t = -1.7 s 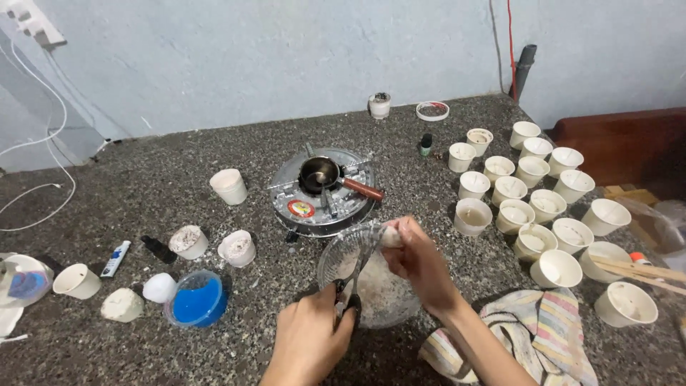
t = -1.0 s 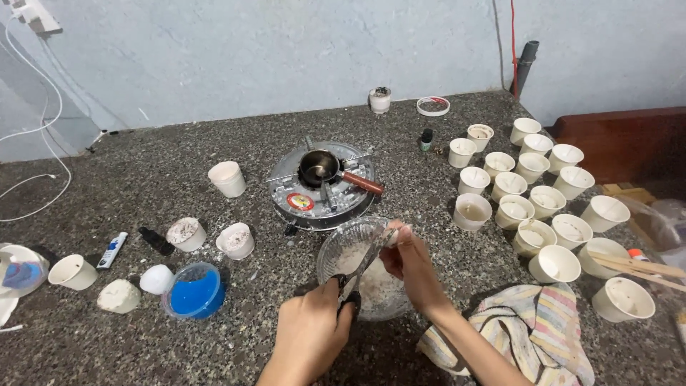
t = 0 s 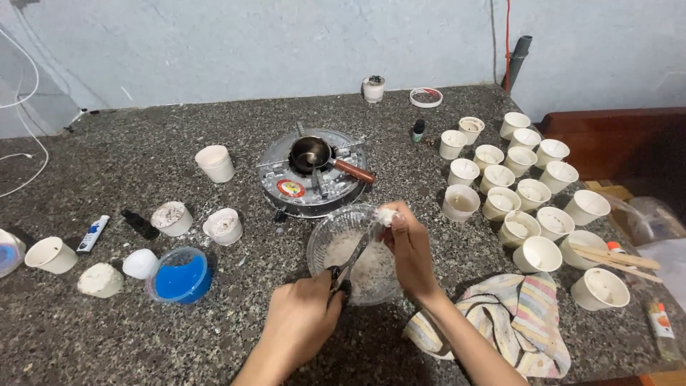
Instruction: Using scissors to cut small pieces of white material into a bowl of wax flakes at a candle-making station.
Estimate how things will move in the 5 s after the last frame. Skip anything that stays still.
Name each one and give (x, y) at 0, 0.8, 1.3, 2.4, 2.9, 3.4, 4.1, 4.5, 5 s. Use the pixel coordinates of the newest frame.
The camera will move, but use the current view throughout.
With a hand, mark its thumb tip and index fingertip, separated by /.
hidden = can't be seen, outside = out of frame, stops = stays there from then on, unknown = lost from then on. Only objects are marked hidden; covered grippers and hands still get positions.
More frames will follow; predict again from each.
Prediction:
small white wax chunk: (385, 217) (380, 215) (389, 208) (380, 216) (371, 218) (380, 218) (373, 216) (379, 212) (367, 217)
left hand: (341, 292)/(327, 297) (342, 292)/(326, 296) (341, 290)/(327, 298) (332, 290)/(323, 303) (338, 293)/(322, 305) (338, 291)/(326, 302) (334, 290)/(320, 305) (333, 289)/(315, 305) (338, 288)/(321, 294)
right hand: (397, 214)/(373, 226) (378, 222)/(379, 217) (380, 218)/(394, 212) (368, 227)/(384, 224) (366, 229)/(381, 227) (363, 232)/(387, 228) (370, 228)/(376, 216) (370, 225)/(377, 207) (372, 224)/(362, 206)

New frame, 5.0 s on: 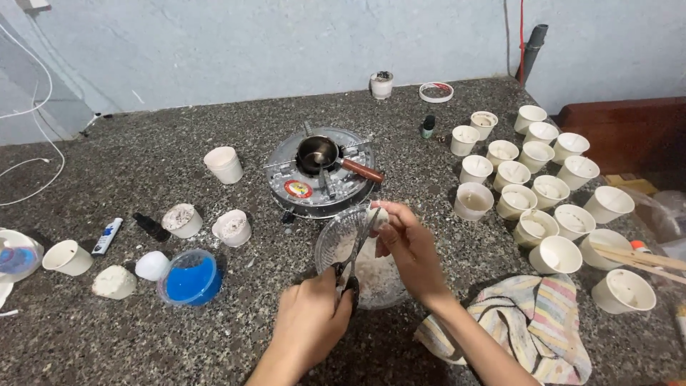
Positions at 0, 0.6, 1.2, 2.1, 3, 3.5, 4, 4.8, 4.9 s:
small white wax chunk: (377, 219) (377, 220) (383, 214) (378, 228) (389, 218) (390, 214) (385, 221) (374, 228) (375, 227)
right hand: (382, 226)/(372, 207) (377, 229)/(381, 224) (383, 224)/(387, 222) (381, 231)/(378, 234) (388, 223)/(390, 225) (395, 219)/(392, 207) (387, 224)/(387, 224) (372, 237)/(378, 240) (375, 234)/(380, 236)

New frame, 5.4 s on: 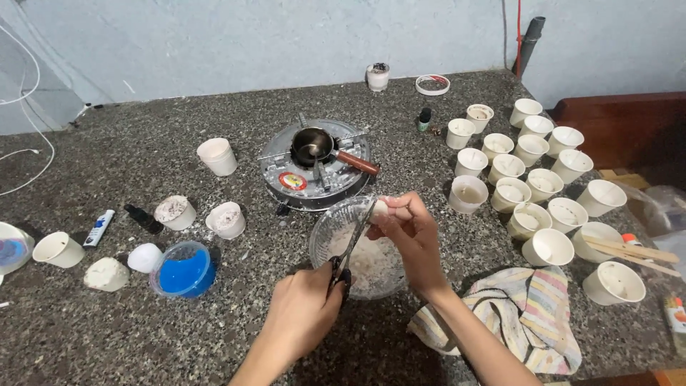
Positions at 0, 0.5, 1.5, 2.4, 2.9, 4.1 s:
black-handled scissors: (346, 256) (347, 256) (349, 253) (347, 258) (350, 258) (345, 237)
left hand: (339, 283)/(327, 295) (341, 286)/(323, 296) (345, 285)/(325, 288) (341, 284)/(331, 297) (346, 288)/(329, 296) (324, 247)/(320, 230)
right hand: (378, 215)/(383, 214) (376, 218)/(382, 215) (382, 211)/(369, 215) (376, 217)/(373, 217) (380, 214)/(383, 215) (371, 220)/(382, 213)

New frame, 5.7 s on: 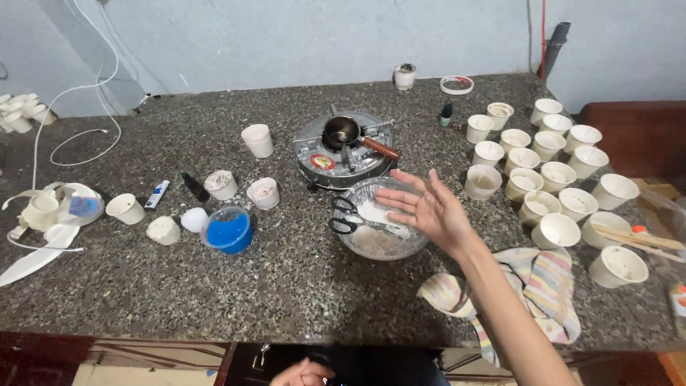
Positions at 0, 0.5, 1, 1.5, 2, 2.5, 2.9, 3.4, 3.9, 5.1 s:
black-handled scissors: (363, 221) (363, 221) (363, 221) (363, 223) (361, 220) (391, 229) (391, 227) (365, 222) (363, 221) (312, 276)
right hand: (430, 170)/(389, 174) (420, 166)/(382, 172) (410, 169)/(386, 173) (444, 151)/(392, 165) (457, 153)/(405, 162) (452, 158)/(381, 176) (455, 159)/(383, 177) (466, 151)/(385, 176) (465, 155)/(387, 179) (424, 199)/(415, 161)

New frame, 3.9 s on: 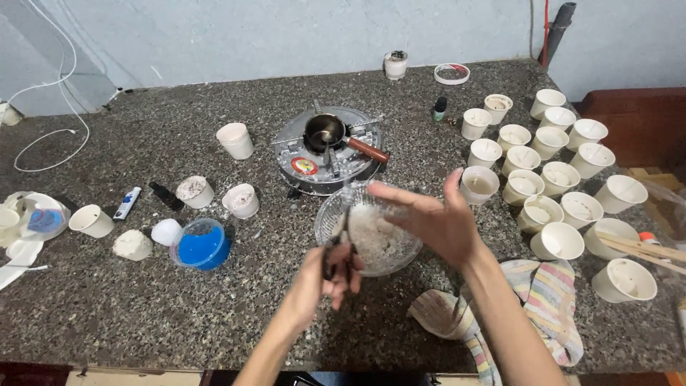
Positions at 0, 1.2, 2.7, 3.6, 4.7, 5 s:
black-handled scissors: (343, 238) (292, 293) (265, 263) (267, 255) (273, 269) (379, 268)
left hand: (339, 246)/(361, 274) (270, 305)/(302, 330) (260, 301)/(238, 258) (256, 267)/(278, 281) (250, 283)/(281, 318) (382, 299)/(366, 300)
right hand: (456, 167)/(369, 191) (412, 206)/(403, 165) (408, 206)/(403, 171) (404, 206)/(399, 170) (416, 176)/(410, 157) (450, 163)/(362, 184)

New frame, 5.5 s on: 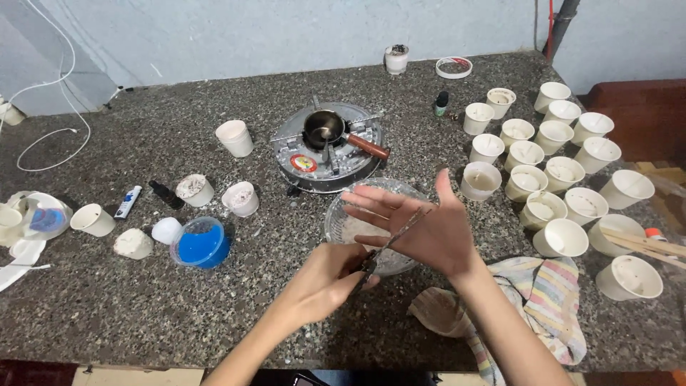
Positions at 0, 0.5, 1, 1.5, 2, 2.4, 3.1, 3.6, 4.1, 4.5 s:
black-handled scissors: (378, 253) (330, 223) (350, 227) (373, 238) (361, 228) (355, 237) (378, 270) (367, 266) (328, 248) (330, 240)
left hand: (376, 275)/(353, 288) (326, 254)/(327, 263) (340, 244)/(346, 269) (353, 260)/(407, 290) (353, 249)/(382, 266) (359, 251)/(375, 268) (373, 288)/(373, 299) (365, 287)/(361, 298) (337, 270)/(337, 281) (335, 265)/(334, 275)
right hand: (448, 163)/(354, 193) (454, 162)/(357, 179) (440, 175)/(362, 184) (408, 199)/(378, 177) (400, 185)/(398, 163) (415, 173)/(349, 197) (450, 166)/(373, 173) (463, 162)/(386, 158) (463, 155)/(384, 164) (479, 153)/(402, 151)

